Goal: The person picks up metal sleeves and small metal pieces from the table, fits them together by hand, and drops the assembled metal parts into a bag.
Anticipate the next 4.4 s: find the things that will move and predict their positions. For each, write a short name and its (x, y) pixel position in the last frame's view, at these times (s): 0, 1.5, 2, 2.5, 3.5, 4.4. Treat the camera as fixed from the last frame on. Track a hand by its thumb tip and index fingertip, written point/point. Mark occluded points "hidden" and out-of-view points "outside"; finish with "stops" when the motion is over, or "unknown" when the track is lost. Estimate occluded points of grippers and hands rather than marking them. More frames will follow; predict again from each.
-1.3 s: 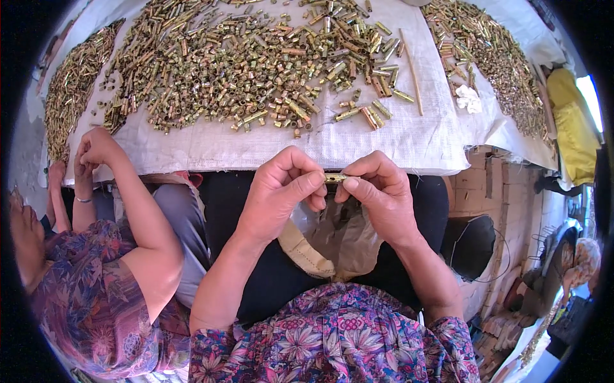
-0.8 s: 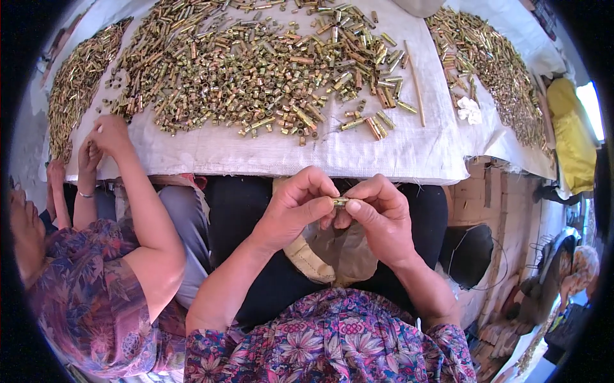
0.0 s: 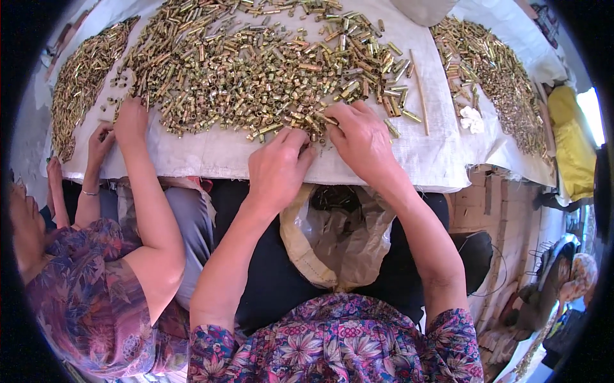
brass metal sleeve: (327, 119) (343, 213) hidden hidden hidden hidden
brass metal sleeve: (315, 124) (315, 124) (315, 123) (311, 119) (349, 189) (348, 212)
small metal plug: hidden hidden hidden hidden (331, 192) (334, 214)
left hand: (310, 151)/(305, 142) (331, 212)/(331, 204) (296, 145)/(295, 132) (305, 140)/(300, 128) (329, 198)/(326, 190) (335, 221)/(337, 212)
right hand: (335, 125)/(331, 113) (353, 206)/(345, 211) (325, 129)/(327, 121) (317, 122)/(312, 111) (362, 184)/(364, 184) (359, 215)/(359, 211)

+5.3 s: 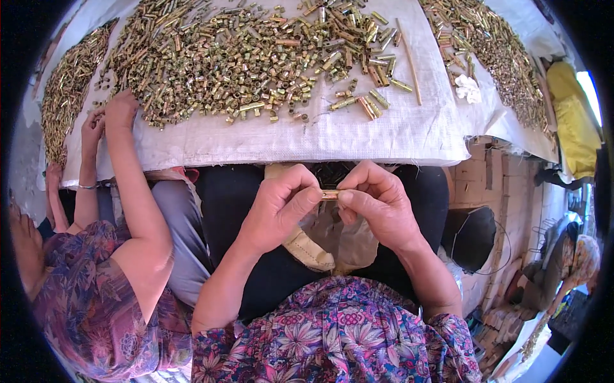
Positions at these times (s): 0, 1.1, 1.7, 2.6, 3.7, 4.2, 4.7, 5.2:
brass metal sleeve: (343, 102) (343, 102) (345, 108) (338, 179) hidden hidden hidden hidden
copper-tinted metal sleeve: (366, 108) (366, 108) (366, 108) (366, 108) (362, 97) (370, 98) (345, 160) (341, 162)
small metal plug: (304, 118) (304, 118) (305, 116) (328, 178) hidden hidden hidden hidden
small metal plug: hidden hidden hidden hidden hidden (301, 123) (330, 160) (325, 161)
left hand: (320, 190)/(313, 198) (300, 137)/(295, 123) (304, 126)/(301, 119) (321, 176)/(322, 173) (301, 129)/(295, 116) (304, 128)/(298, 123) (321, 157)/(325, 152) (318, 160)/(323, 153)
right hand: (343, 195)/(345, 194) (359, 143)/(359, 130) (348, 111)/(348, 102) (345, 184)/(345, 174) (367, 103)/(366, 89) (361, 106)/(358, 97) (356, 147)/(351, 147) (353, 155)/(349, 153)

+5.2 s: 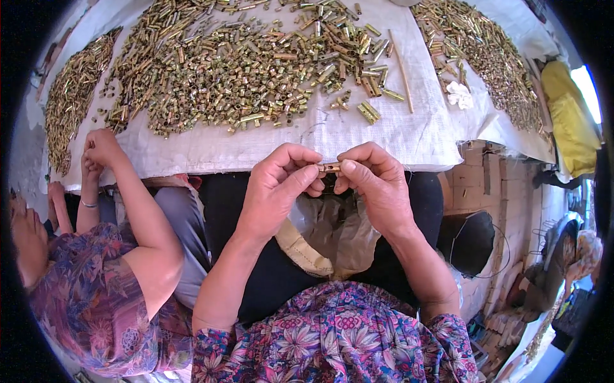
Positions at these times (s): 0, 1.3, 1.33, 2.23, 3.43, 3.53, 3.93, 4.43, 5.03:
brass metal sleeve: (366, 113) (367, 112) (365, 111) (350, 171) (348, 202) (348, 212) hidden hidden hidden
brass metal sleeve: (371, 110) (371, 110) (371, 110) (371, 110) (371, 110) (371, 110) (371, 110) (374, 101) (353, 162)
left hand: (313, 167)/(319, 160) (330, 114)/(327, 105) (330, 113)/(328, 104) (337, 168)/(335, 163) (337, 207)/(329, 196) (333, 216)/(331, 202) (335, 145)/(339, 133) (341, 105)/(342, 102) (340, 163)/(340, 156)
right hand: (346, 162)/(343, 161) (375, 123)/(378, 115) (374, 123)/(378, 115) (350, 172)/(343, 156) (361, 192)/(355, 194) (357, 201)/(353, 203) (367, 148)/(372, 144) (374, 106)/(380, 94) (371, 152)/(369, 153)

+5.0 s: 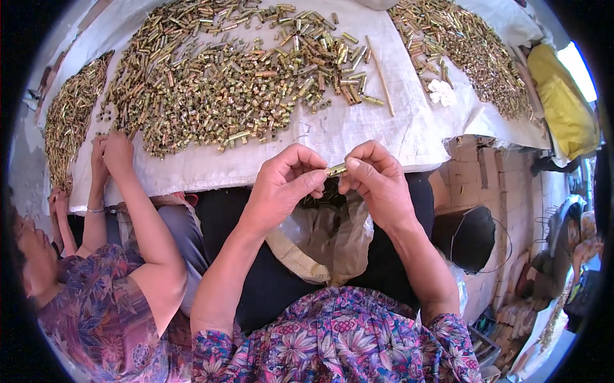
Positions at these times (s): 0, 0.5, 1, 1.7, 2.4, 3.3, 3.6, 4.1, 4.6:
brass metal sleeve: (337, 170) (336, 180) (336, 206) hidden hidden hidden hidden hidden hidden
brass metal sleeve: (373, 101) (373, 101) (373, 101) (373, 101) (356, 132) (338, 184) (333, 186) (333, 192) (331, 226)
small metal plug: hidden hidden hidden hidden (319, 135) (324, 184) (322, 185) hidden hidden
left hand: (322, 173)/(322, 166) (320, 177)/(322, 178) (326, 210)/(326, 200) (311, 123)/(305, 114) (314, 140)/(313, 136) (318, 182)/(319, 180) (317, 185)/(319, 181) (321, 194)/(321, 187) (322, 235)/(326, 220)
right hand: (352, 159)/(351, 160) (353, 172)/(351, 175) (349, 190)/(348, 196) (375, 139)/(378, 136) (364, 141)/(363, 135) (344, 192)/(341, 183) (341, 193)/(339, 186) (342, 197)/(338, 192) (343, 224)/(336, 222)

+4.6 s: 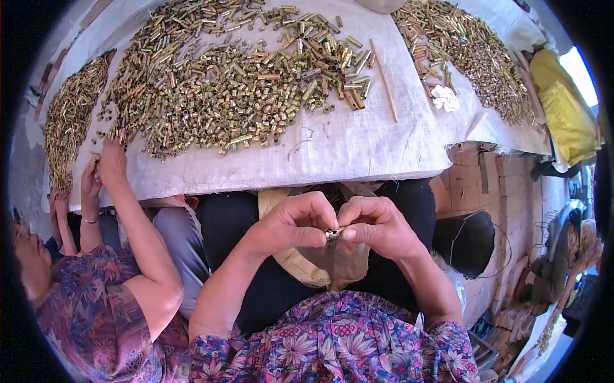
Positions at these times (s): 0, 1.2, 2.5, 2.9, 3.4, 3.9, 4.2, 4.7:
copper-tinted metal sleeve: (358, 99) hidden (334, 174) (333, 209) hidden hidden hidden hidden
brass metal sleeve: hidden hidden (369, 99) (369, 99) (370, 98) (361, 112) (346, 160) (335, 177)
small metal plug: hidden hidden hidden hidden hidden (322, 120) (326, 157) (324, 176)
left hand: (324, 241)/(328, 226) (328, 118)/(327, 112) (319, 178)/(317, 174) (325, 221)/(327, 207) (322, 125)/(325, 111) (319, 124)/(316, 119) (320, 157)/(324, 154) (317, 176)/(319, 173)
right hand: (344, 231)/(338, 229) (350, 98)/(350, 95) (350, 163)/(352, 166) (342, 196)/(340, 197) (365, 114)/(375, 105) (371, 119)/(373, 111) (361, 162)/(355, 158) (352, 175)/(348, 171)

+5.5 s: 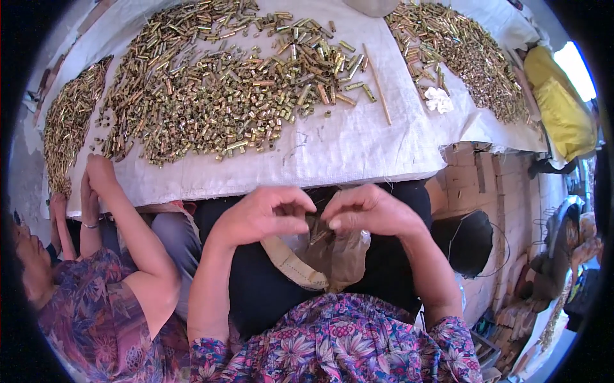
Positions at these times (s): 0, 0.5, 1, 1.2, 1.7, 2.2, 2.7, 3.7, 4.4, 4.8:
copper-tinted metal sleeve: (345, 99) (343, 97) (345, 125) (339, 152) (340, 166) (330, 175) (331, 196) (323, 202) hidden hidden
small metal plug: hidden hidden (320, 124) (325, 151) (322, 171) (320, 174) hidden hidden hidden hidden
left hand: (308, 229)/(313, 217) (323, 123)/(322, 113) (319, 129)/(320, 125) (320, 155)/(325, 149) (316, 171)/(317, 167) (316, 178)/(316, 173) (320, 203)/(318, 192) (320, 207)/(318, 197) (255, 164)/(252, 158) (264, 155)/(262, 147)
right hand: (334, 224)/(329, 220) (351, 100)/(350, 94) (349, 133)/(347, 129) (347, 158)/(340, 153) (348, 158)/(347, 159) (344, 165)/(343, 168) (339, 183)/(340, 188) (338, 190)/(342, 195) (342, 194)/(344, 190) (314, 96)/(306, 92)

